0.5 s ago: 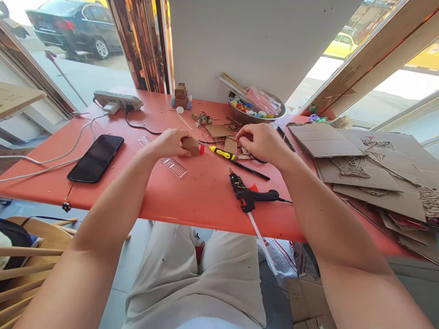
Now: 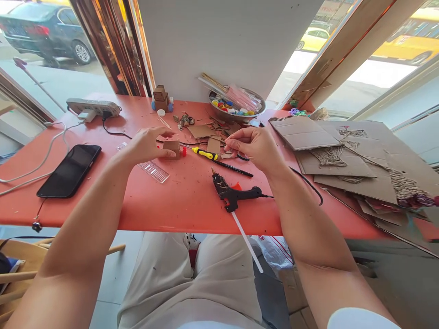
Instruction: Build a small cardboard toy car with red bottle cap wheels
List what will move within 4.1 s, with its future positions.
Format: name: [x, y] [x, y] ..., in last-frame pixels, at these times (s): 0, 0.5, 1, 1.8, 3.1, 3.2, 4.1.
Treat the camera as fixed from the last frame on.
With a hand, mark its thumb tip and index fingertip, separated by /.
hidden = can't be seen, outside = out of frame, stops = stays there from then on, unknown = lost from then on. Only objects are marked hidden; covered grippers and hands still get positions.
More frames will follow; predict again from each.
thin wooden stick: [223, 142] [207, 153] [207, 154] [208, 155] [161, 123] [159, 120] [156, 118]
left hand: [175, 152]/[175, 136] [207, 150]/[208, 154] [203, 155]/[205, 159] [208, 155]/[205, 159] [165, 121]/[166, 134] [163, 120]/[166, 130] [156, 120]/[156, 129]
right hand: [215, 143]/[225, 145] [194, 153]/[210, 161] [195, 153]/[208, 164] [195, 149]/[205, 161] [225, 144]/[232, 154] [225, 145]/[229, 154] [230, 145]/[217, 143]

